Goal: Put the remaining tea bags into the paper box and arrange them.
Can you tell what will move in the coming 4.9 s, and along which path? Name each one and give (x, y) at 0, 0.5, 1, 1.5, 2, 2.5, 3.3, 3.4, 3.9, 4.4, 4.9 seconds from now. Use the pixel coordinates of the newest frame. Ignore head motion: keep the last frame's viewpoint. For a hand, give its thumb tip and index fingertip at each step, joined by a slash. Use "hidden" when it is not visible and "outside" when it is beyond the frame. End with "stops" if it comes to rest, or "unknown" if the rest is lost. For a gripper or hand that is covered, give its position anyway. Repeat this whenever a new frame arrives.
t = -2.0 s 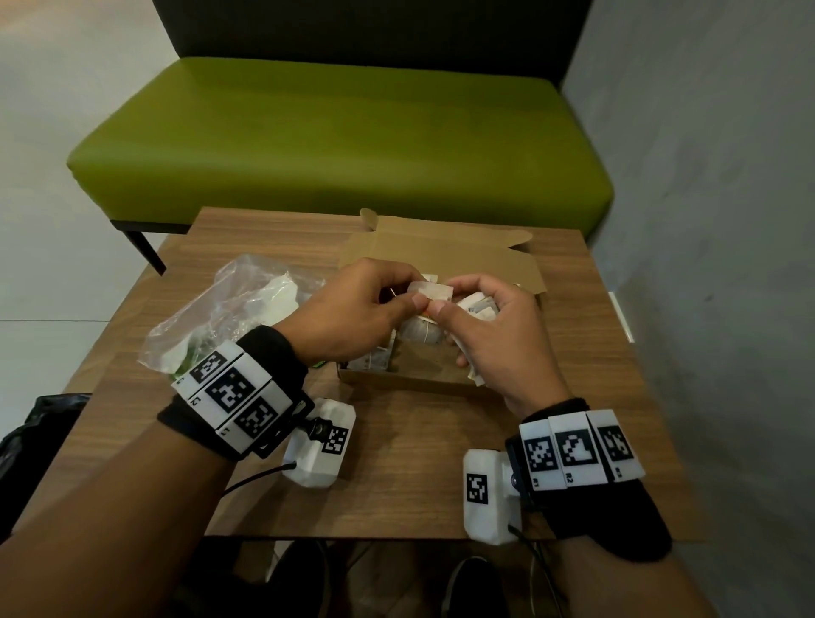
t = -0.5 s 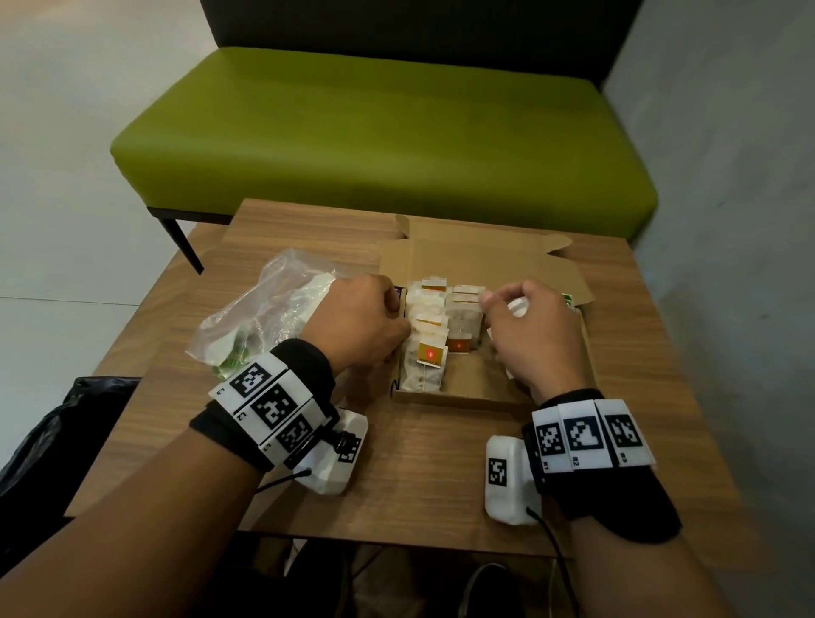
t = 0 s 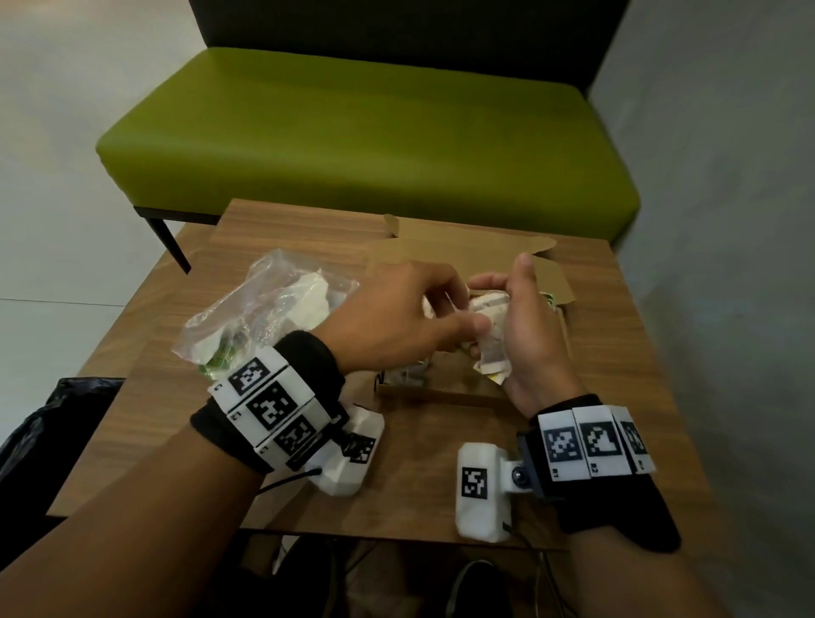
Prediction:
bunch of white tea bags: (492, 331) (490, 327) (495, 341) (492, 345) (507, 313) (505, 324) (492, 318) (494, 314) (491, 318) (491, 319) (489, 325)
tea bag with orange tag: hidden (478, 315) (455, 271) (449, 272) (458, 290) (449, 269) (438, 278) (446, 281) (458, 281) (431, 249) (414, 232)
left hand: (491, 317)/(467, 308) (481, 306)/(477, 288) (446, 253)/(437, 261) (444, 262)/(443, 254) (445, 271)/(447, 265) (433, 261)/(439, 255) (438, 256)/(438, 255) (446, 261)/(446, 261) (460, 261)/(457, 271) (419, 227)/(433, 235) (395, 200)/(420, 219)
right hand: (526, 253)/(467, 285) (504, 268)/(477, 270) (469, 299)/(470, 296) (465, 294)/(464, 292) (469, 295)/(471, 302) (472, 288)/(479, 267) (452, 308)/(464, 275) (454, 302)/(464, 270) (453, 299)/(448, 289) (450, 298)/(458, 309) (450, 300)/(460, 311)

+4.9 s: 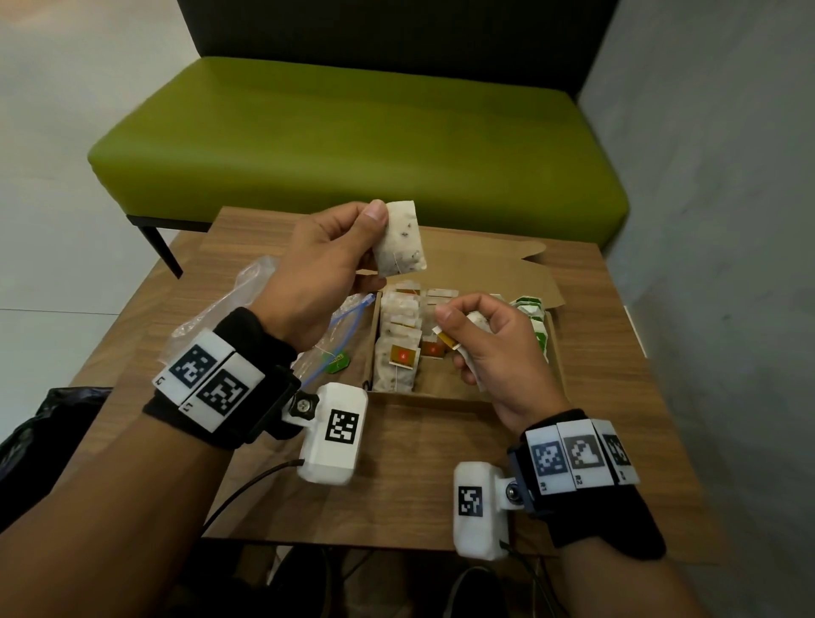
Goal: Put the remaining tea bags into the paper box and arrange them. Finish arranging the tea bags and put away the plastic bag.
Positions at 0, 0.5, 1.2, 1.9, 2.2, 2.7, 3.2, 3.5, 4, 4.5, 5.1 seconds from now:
bunch of white tea bags: (476, 330) (483, 337) (488, 311) (482, 330) (484, 332) (484, 315) (493, 338) (474, 343) (481, 333) (483, 340) (489, 338)
tea bag with orange tag: (399, 238) (416, 284) (422, 323) (428, 323) (431, 324) (432, 325) (452, 325) (438, 345) (442, 338) (440, 326) (448, 327)
left hand: (380, 208)/(405, 226) (420, 244)/(425, 283) (433, 306)/(416, 333) (428, 285)/(446, 305) (435, 298)/(450, 301) (437, 295)/(456, 305) (414, 276)/(402, 286) (391, 309)/(377, 306) (391, 315)/(371, 308) (436, 306)/(433, 295) (441, 310)/(440, 313)
right hand: (437, 306)/(447, 317) (446, 315)/(453, 306) (444, 297)/(460, 284) (460, 293)/(451, 297) (456, 298)/(461, 300) (438, 306)/(451, 298) (462, 306)/(461, 319) (444, 329)/(450, 331) (456, 323)/(460, 314) (449, 312)/(444, 319) (470, 297)/(469, 296)

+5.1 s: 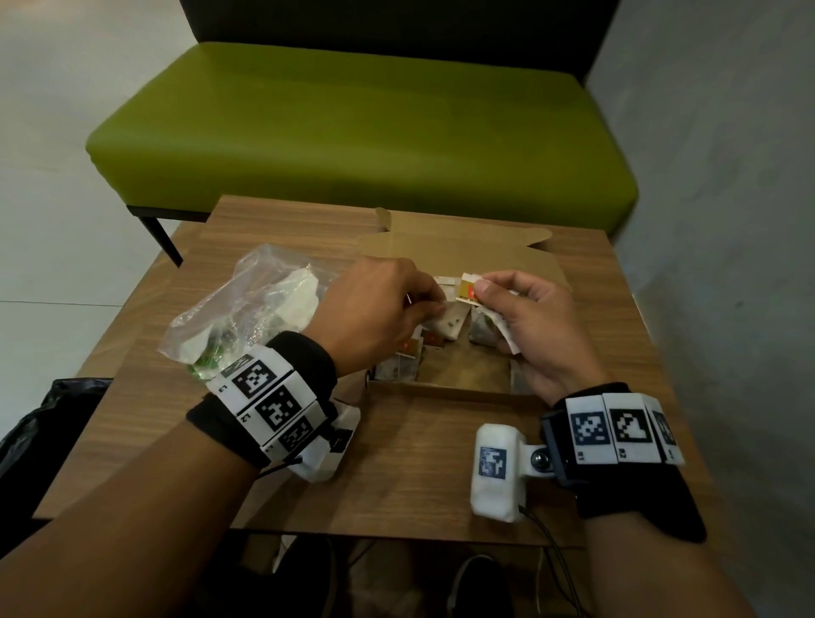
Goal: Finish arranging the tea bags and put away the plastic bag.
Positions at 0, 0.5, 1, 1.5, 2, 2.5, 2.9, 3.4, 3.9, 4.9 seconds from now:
bunch of white tea bags: (494, 326) (491, 306) (489, 314) (499, 330) (485, 318) (488, 316) (480, 318) (498, 324) (496, 305) (490, 312)
tea bag with orange tag: (452, 315) (437, 307) (439, 308) (456, 320) (439, 326) (439, 329) stops
tea bag with orange tag: hidden hidden hidden hidden hidden hidden (466, 308) (439, 256) (459, 283) (435, 349)
left hand: (445, 298)/(443, 301) (432, 273)/(434, 291) (443, 286)/(444, 285) (421, 270)/(414, 277) (402, 276)/(396, 285) (405, 279)/(396, 288) (480, 311)/(460, 288) (443, 268)/(438, 253) (453, 281)/(455, 269) (409, 280)/(402, 286)
right hand: (474, 284)/(473, 284) (443, 299)/(457, 278) (451, 279)/(456, 286) (451, 312)/(461, 319) (450, 310)/(458, 312) (448, 309)/(465, 302) (512, 243)/(460, 259) (502, 254)/(467, 287) (455, 297)/(456, 288) (468, 307)/(470, 290)

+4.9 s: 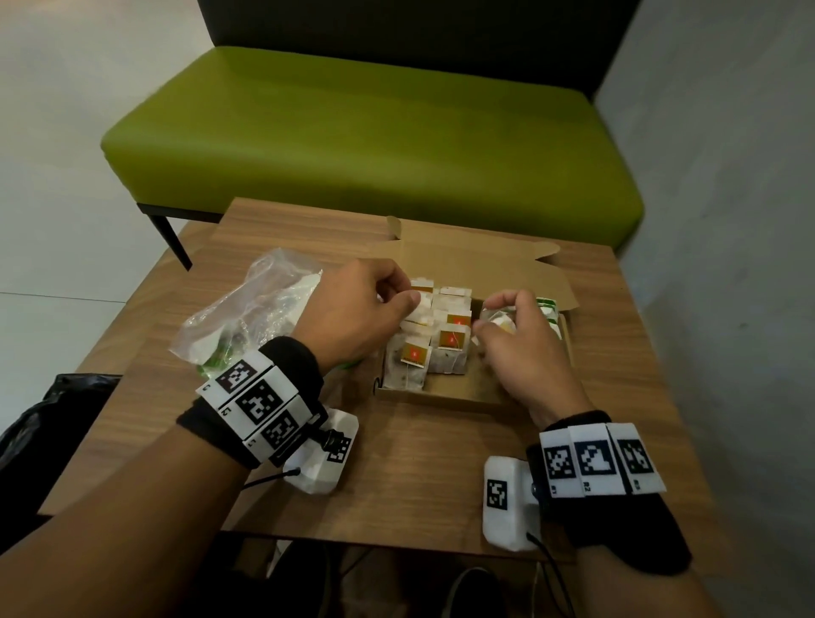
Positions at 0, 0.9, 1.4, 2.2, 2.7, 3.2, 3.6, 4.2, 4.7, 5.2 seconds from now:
clear zip plastic bag: (248, 311) (248, 311) (248, 311) (248, 311) (248, 311) (248, 311) (248, 311) (248, 311) (248, 311) (263, 334)
tea bag with orange tag: hidden (461, 316) (446, 336) (452, 329) (460, 331) (453, 333) (457, 330) (453, 330) (453, 330) hidden
left hand: (420, 289)/(413, 295) (461, 292)/(444, 300) (454, 312)/(440, 318) (450, 334)/(450, 334) (454, 339)/(451, 338) (448, 337)/(444, 335) (449, 325)/(446, 324) (447, 325)/(445, 324) (440, 295)/(428, 302) (265, 301)/(242, 291)
right hand: (477, 318)/(479, 301) (454, 331)/(451, 310) (483, 327)/(473, 294) (458, 324)/(462, 319) (461, 329)/(455, 326) (465, 326)/(464, 306) (471, 344)/(474, 325) (457, 352)/(474, 345) (467, 323)/(479, 327) (315, 352)/(317, 358)

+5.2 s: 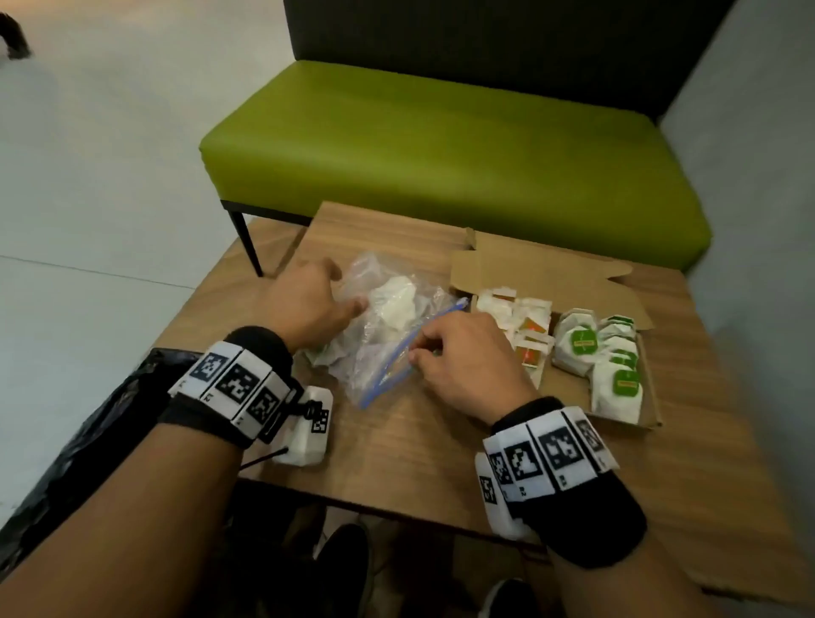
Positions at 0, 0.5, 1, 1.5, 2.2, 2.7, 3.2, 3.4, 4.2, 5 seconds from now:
clear zip plastic bag: (382, 325) (368, 335) (362, 342) (372, 320) (372, 304) stops
bunch of white tea bags: hidden hidden hidden (440, 315) (559, 338) (604, 369) (638, 352) (633, 348) (627, 344) (582, 364)
tea bag with orange tag: hidden hidden hidden hidden hidden (593, 293) (617, 326) (624, 320) (612, 294) (554, 366)
left hand: (365, 297)/(342, 286) (334, 333)/(355, 305) (329, 332)/(345, 325) (321, 296)/(305, 301) (548, 291)/(524, 273) (581, 323)/(557, 286) (555, 305)/(559, 291) (563, 307)/(557, 277) (553, 282)/(552, 308) (496, 318)/(485, 320)
right hand: (411, 347)/(409, 353) (380, 372)/(380, 332) (379, 357)/(386, 347) (409, 313)/(414, 318) (549, 286)/(539, 268) (596, 311)/(573, 310) (590, 321)/(594, 315) (587, 328)/(590, 315) (592, 316)/(575, 307) (544, 367)/(547, 372)

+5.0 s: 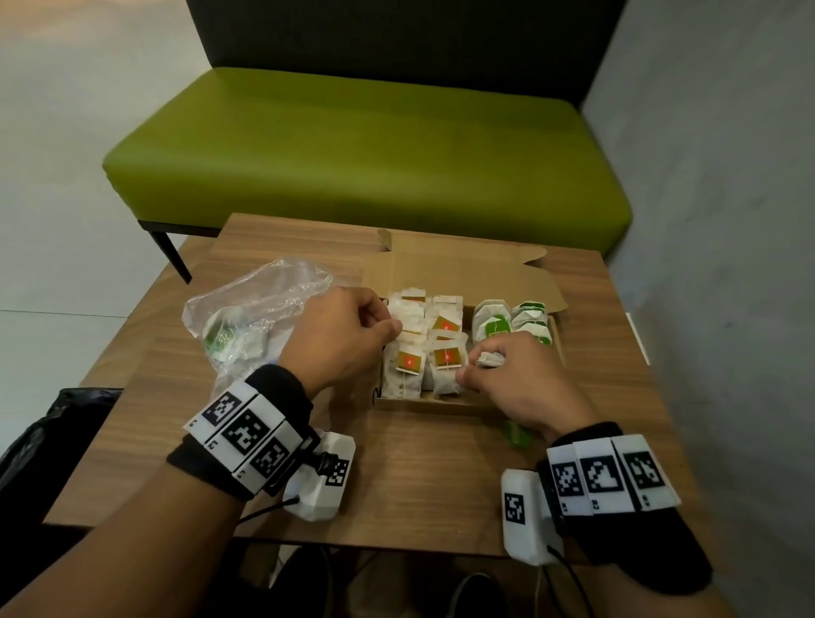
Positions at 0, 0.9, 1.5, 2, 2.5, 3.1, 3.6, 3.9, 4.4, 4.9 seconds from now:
bunch of white tea bags: (492, 358) (511, 340) (487, 367) (476, 358) (514, 366) (502, 383) (507, 431) (497, 428) stops
tea bag with orange tag: hidden hidden (453, 327) (460, 306) (463, 311) (457, 328) (452, 374) (449, 376) stops
left hand: (401, 320)/(391, 323) (462, 316)/(448, 319) (481, 341)/(469, 326) (450, 307)/(450, 310) (451, 308)/(449, 313) (460, 320)/(465, 314) (457, 363)/(455, 362) (448, 364)/(450, 360) (438, 369)/(444, 358) (432, 359)/(440, 350)
right hand: (455, 365)/(458, 370) (522, 276)/(483, 294) (494, 288)/(445, 311) (470, 323)/(460, 314) (489, 323)/(487, 315) (459, 340)/(451, 339) (446, 394)/(464, 371) (436, 388)/(456, 389) (444, 386)/(462, 377) (443, 390)/(463, 387)

